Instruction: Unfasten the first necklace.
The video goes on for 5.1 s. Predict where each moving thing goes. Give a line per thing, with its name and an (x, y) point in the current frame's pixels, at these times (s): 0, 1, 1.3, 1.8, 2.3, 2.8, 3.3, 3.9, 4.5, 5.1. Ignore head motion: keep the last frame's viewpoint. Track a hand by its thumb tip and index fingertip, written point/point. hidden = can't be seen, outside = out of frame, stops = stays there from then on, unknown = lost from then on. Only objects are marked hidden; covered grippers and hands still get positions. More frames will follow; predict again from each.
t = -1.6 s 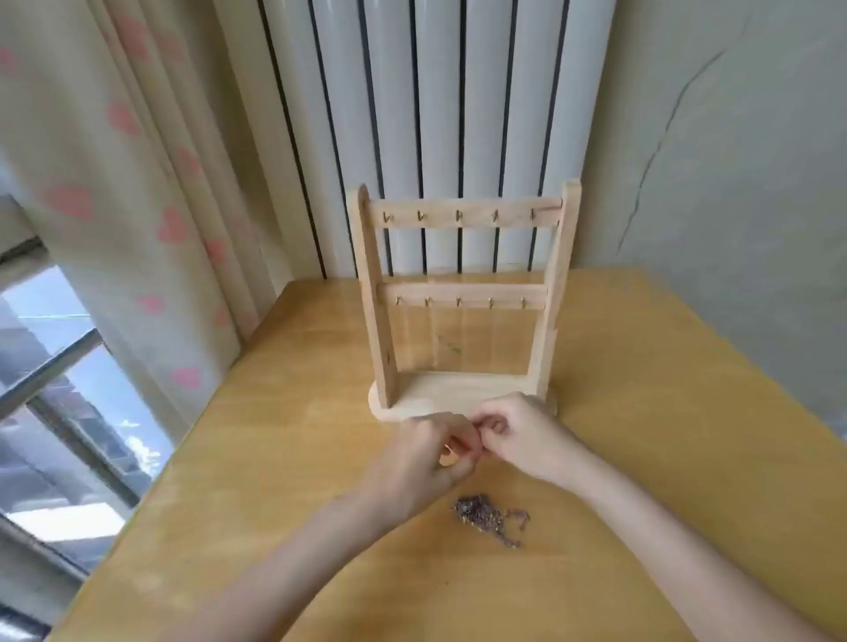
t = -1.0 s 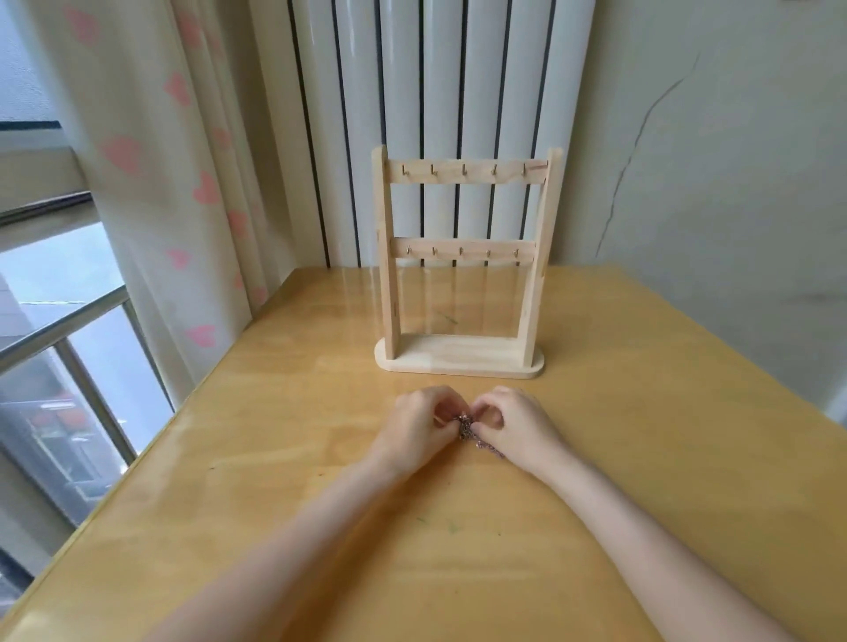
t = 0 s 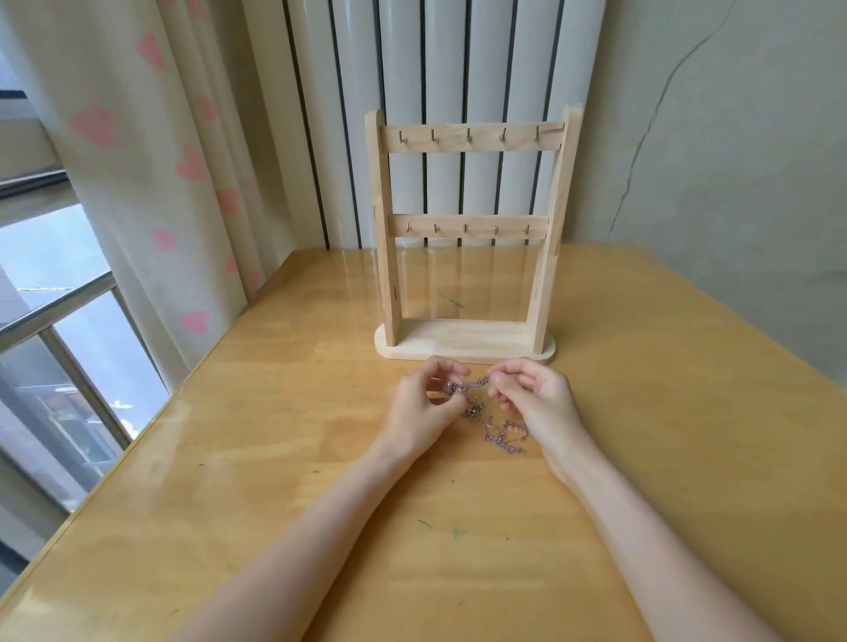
tangled purple beaded necklaces: (484, 414) (488, 421) (489, 423) (497, 430) (476, 415) (485, 415) stops
left hand: (458, 392)/(468, 374) (473, 387)/(472, 388) (475, 394)/(470, 392) (475, 411)/(475, 410) (453, 363)/(449, 368) (462, 371)/(458, 372) (464, 369)/(462, 371) (462, 381)/(471, 389) (474, 391)/(478, 378) (471, 392)/(471, 378)
right hand: (495, 373)/(486, 375) (478, 384)/(479, 378) (475, 387)/(470, 386) (480, 395)/(482, 400) (473, 393)/(475, 399) (471, 385)/(463, 392) (479, 386)/(475, 388) (483, 379)/(480, 384) (505, 365)/(510, 368) (486, 377)/(486, 384)

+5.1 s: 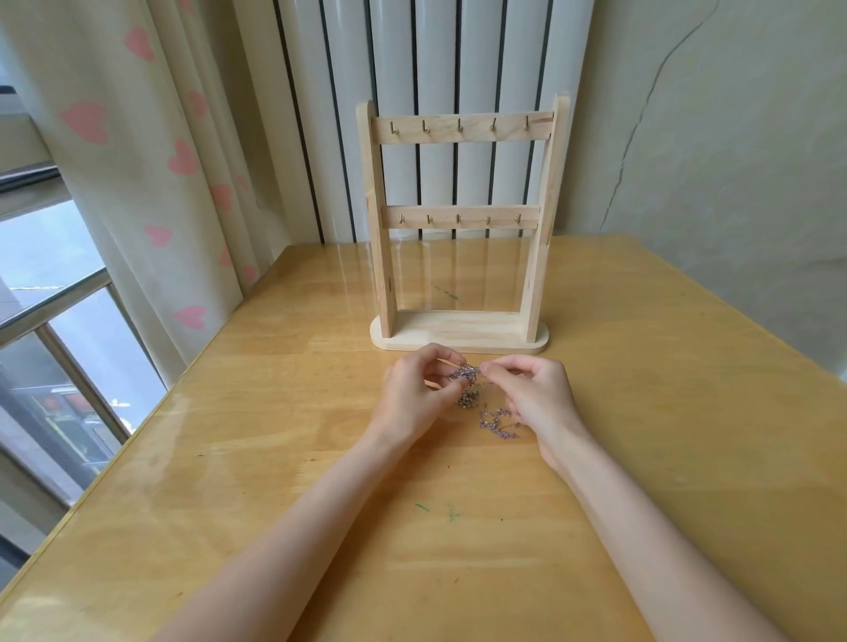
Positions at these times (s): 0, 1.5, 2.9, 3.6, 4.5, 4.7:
tangled purple beaded necklaces: (478, 400) (479, 396) (459, 393) (470, 405) (486, 419) (485, 417)
left hand: (466, 379)/(465, 366) (460, 364)/(470, 357) (423, 342)/(427, 346) (462, 375)/(469, 370) (466, 394)/(464, 393) (460, 396)/(461, 394)
right hand: (479, 365)/(480, 371) (485, 359)/(492, 372) (468, 389)/(471, 389) (477, 373)/(473, 371) (472, 379)/(474, 384) (480, 379)/(481, 387)

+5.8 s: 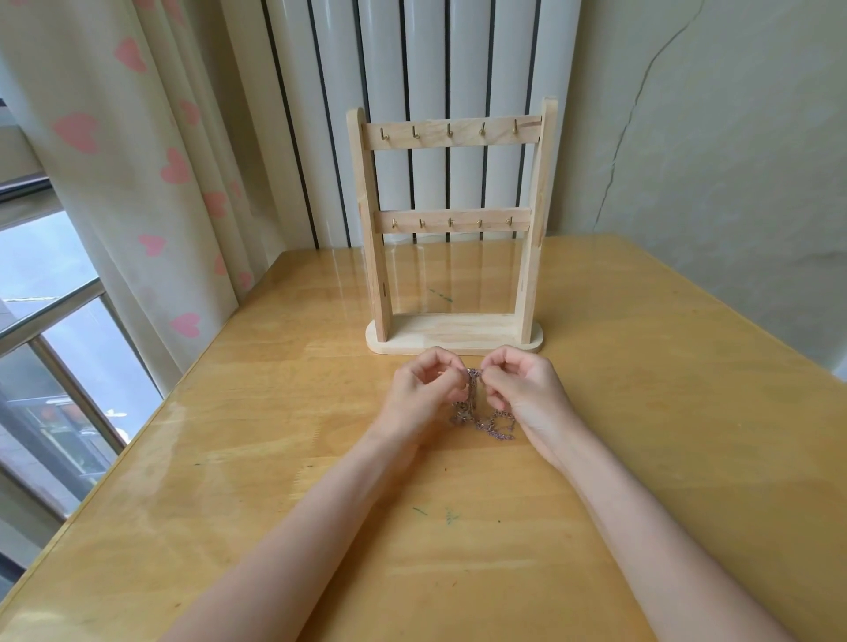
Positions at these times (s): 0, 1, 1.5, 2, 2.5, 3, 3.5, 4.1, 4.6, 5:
left hand: (462, 377)/(466, 379) (468, 387)/(455, 374) (475, 398)/(469, 374) (470, 394)/(458, 377) (466, 396)/(468, 395) (460, 386)/(465, 391) (467, 393)/(463, 390) (472, 394)/(474, 397) (466, 406)/(464, 399) (466, 403)/(462, 404)
right hand: (482, 378)/(482, 377) (472, 379)/(476, 383) (471, 394)/(476, 395) (477, 391)/(497, 365) (477, 379)/(485, 369) (477, 376)/(477, 371) (472, 389)/(470, 390) (483, 395)/(483, 399) (468, 390)/(477, 408) (473, 388)/(474, 403)

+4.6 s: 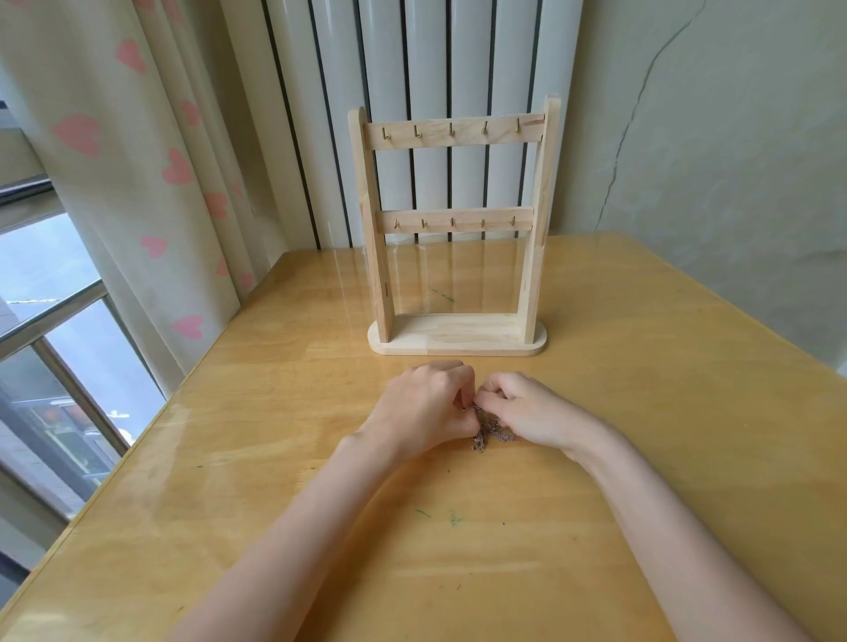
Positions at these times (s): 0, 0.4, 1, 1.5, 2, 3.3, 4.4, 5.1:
left hand: (470, 408)/(468, 400) (470, 404)/(466, 406) (474, 400)/(471, 400) (471, 394)/(463, 391) (478, 409)/(475, 405) (473, 382)/(476, 381) (470, 395)/(474, 391) (478, 400)/(475, 397)
right hand: (472, 392)/(481, 409) (477, 389)/(478, 405) (472, 394)/(470, 407) (479, 378)/(480, 391) (484, 390)/(487, 399) (486, 382)/(496, 354) (481, 376)/(479, 387) (481, 381)/(485, 388)

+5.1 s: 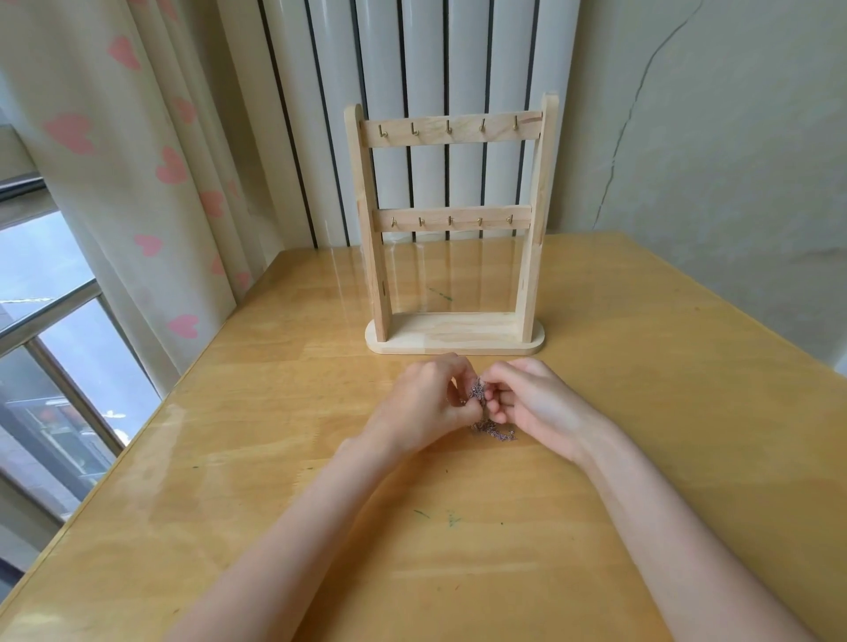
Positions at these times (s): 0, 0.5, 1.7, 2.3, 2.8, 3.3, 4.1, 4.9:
left hand: (475, 400)/(472, 397) (465, 391)/(467, 390) (474, 376)/(471, 380) (475, 379)/(471, 385) (472, 392)/(467, 390) (477, 386)/(477, 385) (469, 379)/(474, 381) (486, 403)/(472, 400)
right hand: (478, 380)/(482, 387) (477, 389)/(478, 395) (483, 374)/(482, 376) (472, 386)/(473, 394) (483, 382)/(485, 385) (494, 385)/(507, 371) (488, 387)/(479, 390) (488, 388)/(495, 400)

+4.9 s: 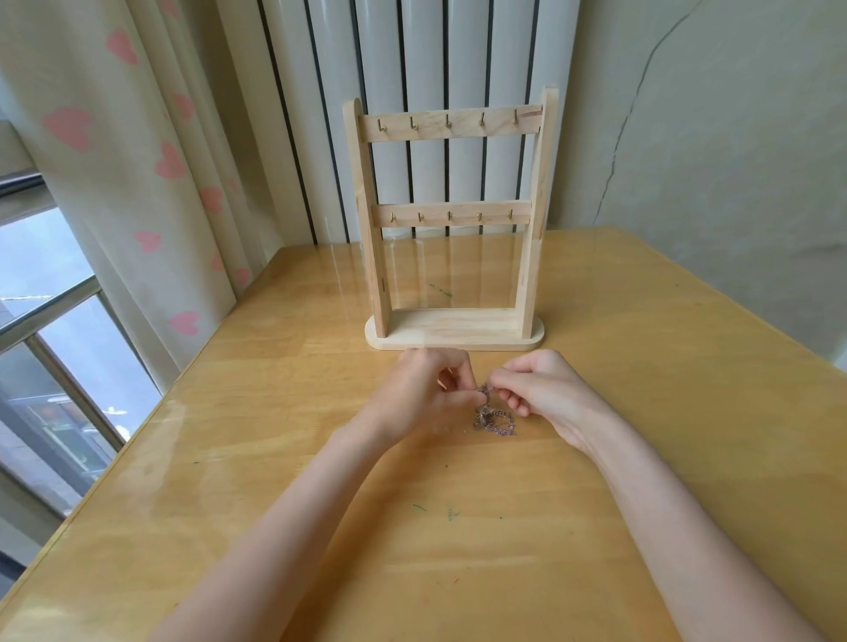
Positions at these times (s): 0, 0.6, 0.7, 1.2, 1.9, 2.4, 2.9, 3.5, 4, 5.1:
tangled purple beaded necklaces: (491, 413) (482, 398) (485, 399) (476, 394) (481, 407) (479, 407) (484, 407) (476, 401) stops
left hand: (486, 398)/(471, 395) (464, 359)/(458, 358) (472, 380)/(467, 373) (470, 347)/(462, 361) (480, 364)/(469, 362) (468, 368)/(465, 374) (469, 374)/(470, 370) (463, 377)/(463, 370) (476, 380)/(479, 367) (470, 373)/(469, 363)
right hand: (487, 384)/(494, 395) (491, 375)/(496, 379) (495, 371)/(500, 372) (474, 378)/(482, 383) (478, 361)/(479, 367) (476, 368)/(477, 370) (478, 370)/(476, 377) (474, 369)/(476, 374) (482, 380)/(479, 384) (482, 380)/(479, 386)

